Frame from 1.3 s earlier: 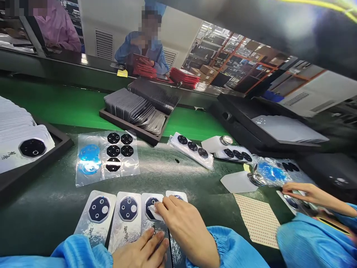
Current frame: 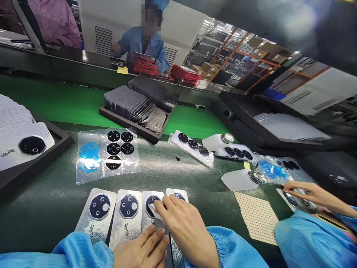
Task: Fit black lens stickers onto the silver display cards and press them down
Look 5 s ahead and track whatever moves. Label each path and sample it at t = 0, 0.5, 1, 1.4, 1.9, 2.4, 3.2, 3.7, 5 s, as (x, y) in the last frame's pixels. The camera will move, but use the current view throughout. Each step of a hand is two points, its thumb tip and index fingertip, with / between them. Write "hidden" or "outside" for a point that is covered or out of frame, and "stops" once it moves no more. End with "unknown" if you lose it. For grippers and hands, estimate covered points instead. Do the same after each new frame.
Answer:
white wipe with black tweezers: (155, 210) (159, 208) (169, 217) (143, 224) (134, 216) (134, 216) (134, 210) (128, 211) (103, 217)
left hand: (166, 258)/(167, 253) (164, 259)/(166, 253) outside/(164, 253) outside/(148, 253) (148, 267)/(148, 246) outside/(150, 248) (147, 266)/(148, 250) (146, 266)/(148, 248) (140, 257)/(145, 248)
right hand: (166, 210)/(161, 213) (163, 205)/(163, 209) (175, 208)/(172, 214) (150, 219)/(148, 222) (145, 216)/(140, 220) (145, 218)/(139, 220) (141, 209)/(139, 213) (138, 208)/(134, 215) (114, 213)/(108, 221)

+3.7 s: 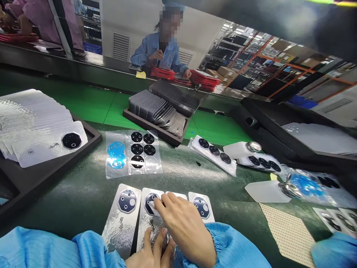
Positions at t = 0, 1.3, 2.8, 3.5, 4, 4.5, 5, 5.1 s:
white wipe with black tweezers: (155, 207) (132, 209) (131, 210) (132, 211) (131, 211) (141, 205) (133, 210) (133, 210)
left hand: (173, 262)/(173, 246) (163, 254)/(167, 246) outside/(168, 258) outside/(170, 258) outside/(171, 263) outside/(167, 256) outside/(163, 259) outside/(164, 259)
right hand: (164, 205)/(161, 211) (142, 207)/(138, 213) (140, 210)/(138, 216) (140, 209)/(139, 213) (139, 207)/(139, 214) (148, 201)/(149, 207) (140, 210)/(139, 215) (139, 210)/(138, 215)

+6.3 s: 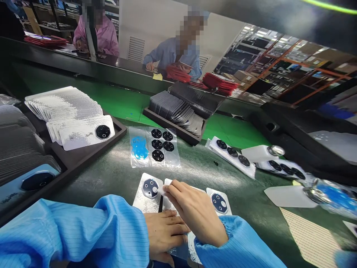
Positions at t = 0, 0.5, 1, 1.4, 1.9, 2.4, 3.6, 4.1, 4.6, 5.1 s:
white wipe with black tweezers: (163, 191) (159, 191) (159, 190) (160, 190) (158, 185) (151, 184) stops
left hand: (175, 260)/(188, 240) (178, 261)/(187, 240) (177, 267)/(188, 241) (178, 265)/(186, 240) (179, 263)/(187, 241) (177, 255)/(195, 238) unknown
right hand: (169, 192)/(168, 194) (165, 193)/(166, 198) (166, 191)/(166, 195) (165, 191)/(167, 196) (163, 188)/(164, 193) (159, 185)/(157, 191) (162, 191)/(154, 192) (161, 190)/(154, 191) (158, 189)/(155, 192) (158, 185)/(157, 192)

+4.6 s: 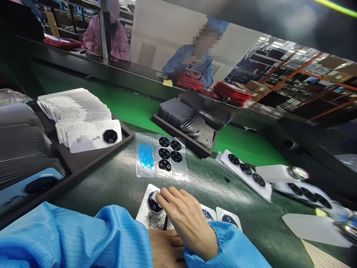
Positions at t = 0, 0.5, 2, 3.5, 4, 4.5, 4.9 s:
white wipe with black tweezers: (155, 197) (155, 197) (237, 207) (252, 212) stops
silver display card: (150, 217) (150, 217) (150, 217) (159, 234) (174, 232) (178, 201) (178, 201)
right hand: (164, 203)/(162, 206) (164, 199)/(163, 207) (244, 213)/(236, 209) unknown

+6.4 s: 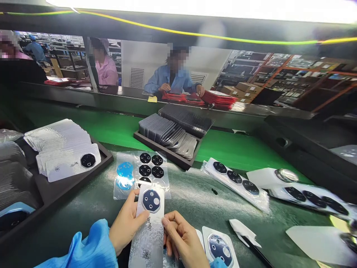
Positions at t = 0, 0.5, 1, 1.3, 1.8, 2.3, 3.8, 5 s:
left hand: (154, 208)/(148, 195) (152, 205)/(145, 191) (151, 204)/(144, 191) (152, 205)/(144, 190) (152, 205)/(144, 192) (153, 204)/(144, 192) (152, 205)/(147, 185) (151, 205)/(147, 188)
right hand: (163, 216)/(162, 227) (168, 217)/(166, 221) stops

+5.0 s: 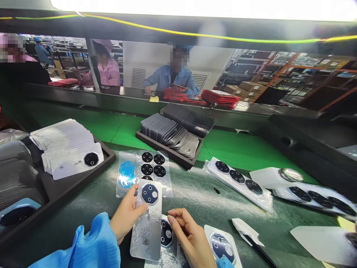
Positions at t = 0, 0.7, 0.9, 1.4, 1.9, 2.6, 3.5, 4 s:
silver display card: (147, 220) (149, 220) (149, 221) (131, 239) (130, 243) (129, 247) stops
blue protective film: hidden hidden hidden hidden hidden (137, 216) (137, 217) (134, 246)
left hand: (153, 202)/(149, 186) (152, 202)/(148, 188) (153, 202)/(148, 188) (135, 225)/(128, 196) (127, 220)/(138, 220) (136, 202)/(141, 207) (140, 207)/(142, 213) outside
right hand: (169, 218)/(167, 217) (169, 217)/(167, 216) (169, 217)/(167, 216) (154, 250)/(144, 248) (146, 257)/(137, 253) (147, 252)/(136, 251) stops

